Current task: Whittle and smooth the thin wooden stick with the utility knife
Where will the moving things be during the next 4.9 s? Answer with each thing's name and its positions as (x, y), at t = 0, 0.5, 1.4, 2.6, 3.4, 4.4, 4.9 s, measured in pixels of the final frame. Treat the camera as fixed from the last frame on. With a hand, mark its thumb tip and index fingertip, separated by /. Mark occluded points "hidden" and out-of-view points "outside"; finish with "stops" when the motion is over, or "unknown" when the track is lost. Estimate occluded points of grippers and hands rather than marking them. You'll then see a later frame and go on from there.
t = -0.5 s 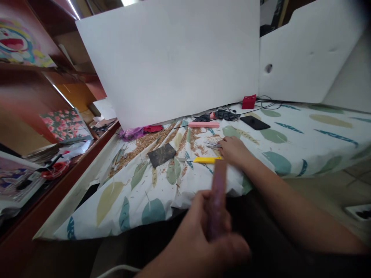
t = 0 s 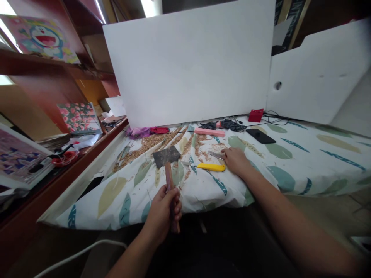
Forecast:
thin flat wooden stick: (170, 193) (136, 157) (171, 172) (166, 173) (168, 174) (194, 183) (190, 191)
small loose metal blade: (217, 154) (217, 153) (167, 152) (151, 161) (156, 166) (211, 165) (200, 161)
left hand: (179, 187)/(175, 192) (144, 150)/(142, 158) (181, 167)/(177, 174) (173, 171)/(171, 175) (176, 174)/(172, 180) (202, 188)/(197, 194) (196, 197)/(192, 188)
right hand: (223, 156)/(222, 154) (223, 154)/(222, 154) (175, 154)/(185, 160) (164, 153)/(177, 159) (169, 160)/(179, 167) (205, 168)/(211, 176) (202, 173)/(209, 186)

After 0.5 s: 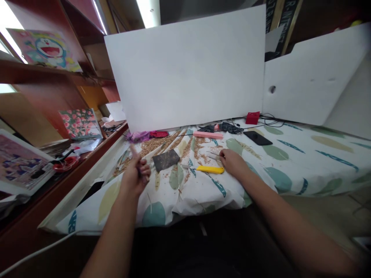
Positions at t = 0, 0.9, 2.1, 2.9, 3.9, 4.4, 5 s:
thin flat wooden stick: (137, 161) (171, 174) (166, 176) (168, 177) (193, 185) (190, 193) (176, 200)
small loose metal blade: (216, 155) (166, 156) (152, 164) (156, 169) (209, 167) (197, 164) (163, 186)
left hand: (144, 153)/(143, 161) (181, 170)/(176, 177) (172, 174)/(171, 178) (176, 177)/(172, 182) (201, 190)/(196, 197) (195, 199)/(191, 190) (179, 209)/(179, 197)
right hand: (222, 157)/(221, 156) (175, 157)/(184, 163) (164, 156)/(176, 162) (169, 163)/(178, 170) (204, 170)/(209, 178) (200, 175)/(207, 188) (184, 184)/(193, 195)

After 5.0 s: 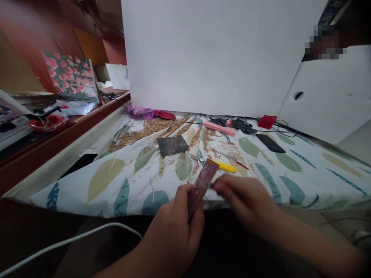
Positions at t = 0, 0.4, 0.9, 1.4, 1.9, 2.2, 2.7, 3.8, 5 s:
thin flat wooden stick: (196, 197) (195, 196) (198, 192) (199, 181) (194, 178) (197, 178) (194, 178) (192, 193) (193, 205)
small loose metal blade: (208, 185) (212, 178) (253, 133) (211, 158) (200, 159) (223, 153) (196, 171) (232, 151) (206, 166)
left hand: (200, 209)/(201, 193) (198, 208)/(200, 195) (202, 195)/(199, 196) (201, 180)/(204, 186) (198, 182)/(196, 184) (199, 183)/(196, 187) (196, 183)/(194, 190) (192, 174)/(204, 188) (193, 182)/(198, 223)
right hand: (217, 182)/(221, 196) (211, 190)/(214, 202) (254, 142)/(248, 155) (216, 166)/(213, 169) (215, 174)/(206, 161) (226, 167)/(222, 149) (209, 182)/(198, 164) (229, 165)/(227, 144) (214, 186)/(201, 171)

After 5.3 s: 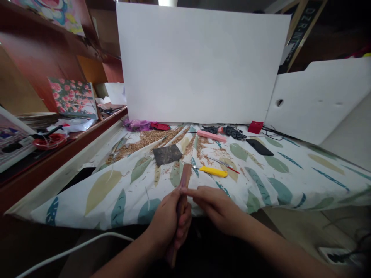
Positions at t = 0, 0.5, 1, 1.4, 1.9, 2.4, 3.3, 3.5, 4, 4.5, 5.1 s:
thin flat wooden stick: (181, 207) (172, 199) (175, 199) (175, 204) (178, 206) (165, 195) (192, 196) (184, 188) (182, 185) (189, 192) (187, 189)
yellow utility knife: (210, 171) (210, 171) (210, 171) (210, 171) (210, 171) (210, 171) (210, 171) (210, 171) (210, 171) (207, 168) (217, 161)
small loose metal blade: (184, 191) (230, 157) (219, 146) (179, 166) (184, 170) (205, 156) (218, 155) (200, 174) (190, 185) (207, 175) (223, 166)
left hand: (182, 185)/(185, 220) (186, 189)/(182, 188) (187, 193)/(184, 189) (188, 193)/(184, 189) (190, 200)/(188, 197) (170, 177)/(172, 185) (206, 207)/(198, 210) (195, 194)/(191, 200) (184, 197)/(183, 192) (193, 188)/(195, 185) (197, 197)/(194, 186)
right hand: (198, 192)/(184, 182) (229, 158)/(227, 153) (218, 154)/(218, 154) (195, 177)/(181, 161) (199, 185)/(182, 170) (206, 164)/(205, 153) (217, 167)/(215, 160) (207, 179)/(207, 188) (194, 191)/(193, 198) (210, 170)/(206, 162) (216, 165)/(217, 162)

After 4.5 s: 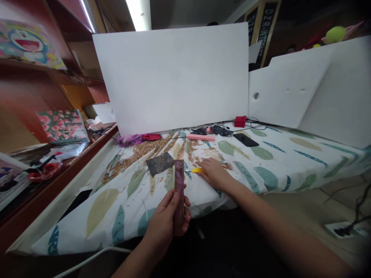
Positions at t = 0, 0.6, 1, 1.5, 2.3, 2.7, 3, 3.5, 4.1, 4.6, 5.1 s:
thin flat wooden stick: (179, 196) (177, 194) (175, 189) (173, 192) (182, 199) (190, 207) (182, 202) (185, 202) (185, 198) (180, 197) (183, 201)
yellow utility knife: (198, 170) (206, 162) (198, 174) (196, 184) (200, 188) (218, 159) (204, 184) (202, 188) (206, 180) (205, 179) (232, 150)
small loose metal blade: (193, 177) (207, 166) (215, 159) stops
left hand: (181, 192)/(185, 188) (187, 199)/(185, 190) (179, 192)/(176, 185) (183, 194)/(180, 186) (191, 203)/(186, 195) (201, 213)/(196, 208) (194, 206)/(187, 211) (198, 210)/(192, 209) (197, 207)/(189, 208) (193, 203)/(186, 205) (195, 212)/(188, 216)
right hand: (200, 171)/(197, 164) (205, 166)/(206, 163) (194, 179)/(190, 169) (193, 185)/(189, 178) (197, 180)/(199, 184) (216, 161)/(217, 162) (201, 182)/(204, 183) (201, 180)/(201, 183) (207, 173)/(204, 176) (207, 172)/(204, 174) (224, 151)/(228, 151)

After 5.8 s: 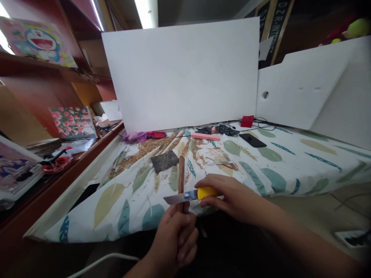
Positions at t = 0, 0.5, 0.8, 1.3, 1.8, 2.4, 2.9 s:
thin flat wooden stick: (181, 196) (182, 196) (186, 201) (185, 199) (186, 200) (174, 183) (114, 140)
yellow utility knife: (205, 193) (204, 184) (222, 152) (210, 186) (208, 186) (247, 142) (195, 140)
left hand: (192, 213)/(187, 211) (195, 209)/(186, 209) (201, 218)/(190, 216) (200, 216)/(194, 215) (202, 212)/(192, 209) (185, 198)/(179, 198) (123, 142)/(119, 142)
right hand: (203, 202)/(197, 189) (202, 190)/(197, 178) (219, 157)/(218, 150) (212, 194)/(201, 180) (210, 193)/(200, 180) (242, 143)/(245, 135) (198, 143)/(197, 141)

